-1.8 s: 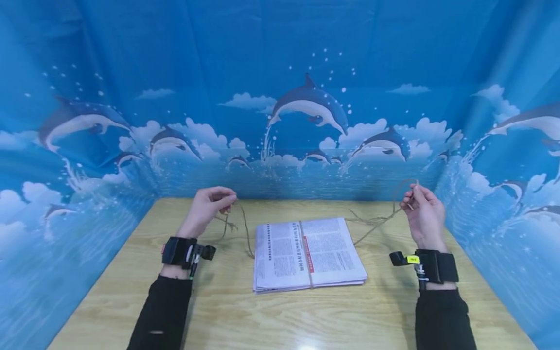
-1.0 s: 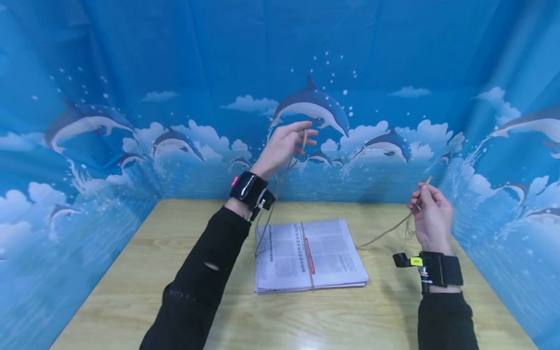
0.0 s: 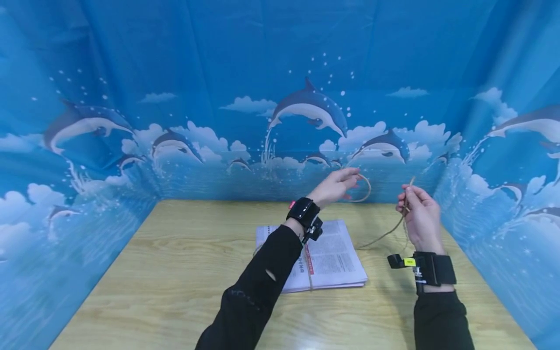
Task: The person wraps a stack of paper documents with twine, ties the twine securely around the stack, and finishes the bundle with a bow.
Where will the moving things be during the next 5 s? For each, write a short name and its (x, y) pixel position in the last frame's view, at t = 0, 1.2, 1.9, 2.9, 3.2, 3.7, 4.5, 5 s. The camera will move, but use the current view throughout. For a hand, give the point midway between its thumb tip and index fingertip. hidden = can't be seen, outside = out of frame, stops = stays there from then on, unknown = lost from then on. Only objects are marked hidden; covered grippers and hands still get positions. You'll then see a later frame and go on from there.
left hand: (355, 175) (318, 223) (339, 203) (321, 236) (335, 231) (316, 227) (289, 248) (294, 248)
right hand: (403, 186) (397, 189) (396, 189) (392, 190) (392, 191) (396, 189) (403, 184) (403, 181)

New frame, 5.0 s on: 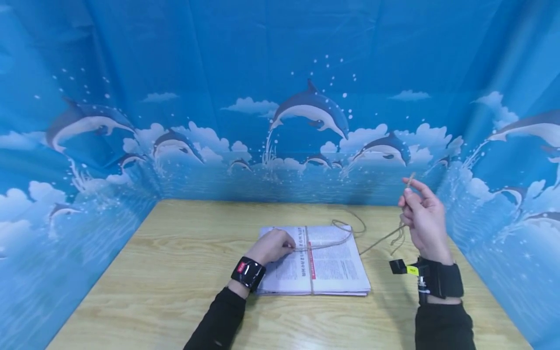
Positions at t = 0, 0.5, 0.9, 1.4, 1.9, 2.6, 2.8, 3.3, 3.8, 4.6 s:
left hand: (294, 249) (292, 245) (290, 242) (282, 231) (278, 207) (274, 227) (272, 234) (278, 246) (280, 250) (300, 249)
right hand: (404, 184) (382, 187) (358, 168) (323, 166) (287, 206) (314, 228) (313, 236) (312, 250) (315, 252) (312, 249)

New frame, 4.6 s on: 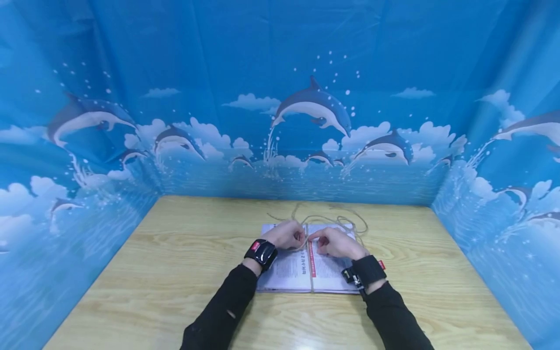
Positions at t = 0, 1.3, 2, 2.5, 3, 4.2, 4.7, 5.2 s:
left hand: (300, 247) (298, 243) (315, 239) (322, 242) (318, 237) (250, 220) (213, 226) (233, 232)
right hand: (312, 247) (356, 232) (366, 237) (374, 226) (371, 233) (362, 233) (360, 234) (351, 244)

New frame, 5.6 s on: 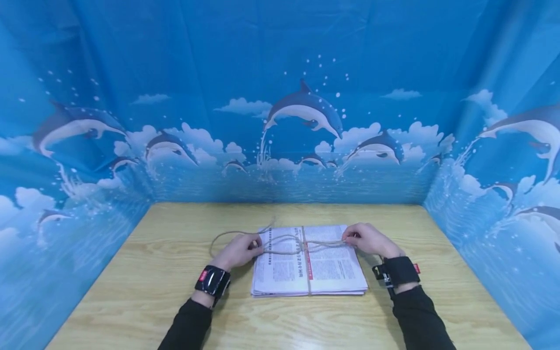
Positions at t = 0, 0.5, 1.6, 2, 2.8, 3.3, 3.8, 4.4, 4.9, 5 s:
left hand: (262, 249) (254, 240) (248, 251) (243, 254) (210, 245) (233, 242) (242, 240) (262, 241) (268, 242) (268, 243)
right hand: (344, 241) (346, 242) (348, 250) (348, 253) (349, 254) (344, 245) (341, 247) (334, 245) stops

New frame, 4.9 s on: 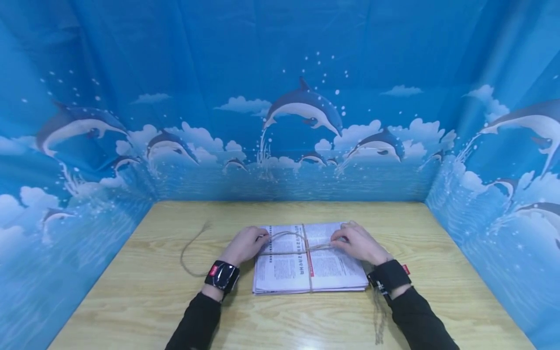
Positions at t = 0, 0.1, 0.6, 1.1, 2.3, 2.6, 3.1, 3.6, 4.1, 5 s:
left hand: (269, 240) (268, 241) (258, 252) (259, 252) (263, 262) (265, 272) (255, 250) (245, 244) (259, 217) (274, 240)
right hand: (329, 244) (330, 243) (337, 244) (340, 247) (347, 247) (342, 244) (342, 235) (356, 231) (354, 220) (335, 240)

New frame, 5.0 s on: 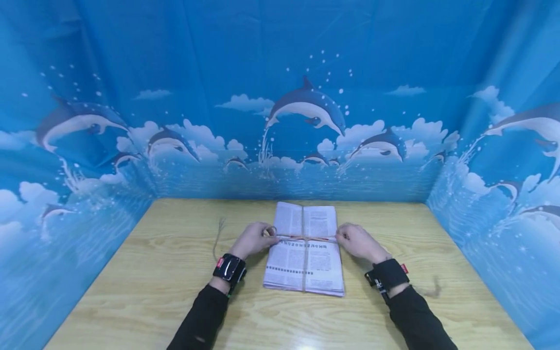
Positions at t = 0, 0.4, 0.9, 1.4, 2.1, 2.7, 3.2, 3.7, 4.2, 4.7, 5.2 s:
left hand: (275, 240) (273, 240) (269, 243) (262, 247) (254, 236) (251, 232) (252, 227) (257, 215) (271, 208) (283, 211) (277, 206)
right hand: (337, 240) (340, 242) (337, 241) (332, 242) (330, 236) (325, 233) (325, 223) (321, 216) (297, 220) (293, 226) (303, 218)

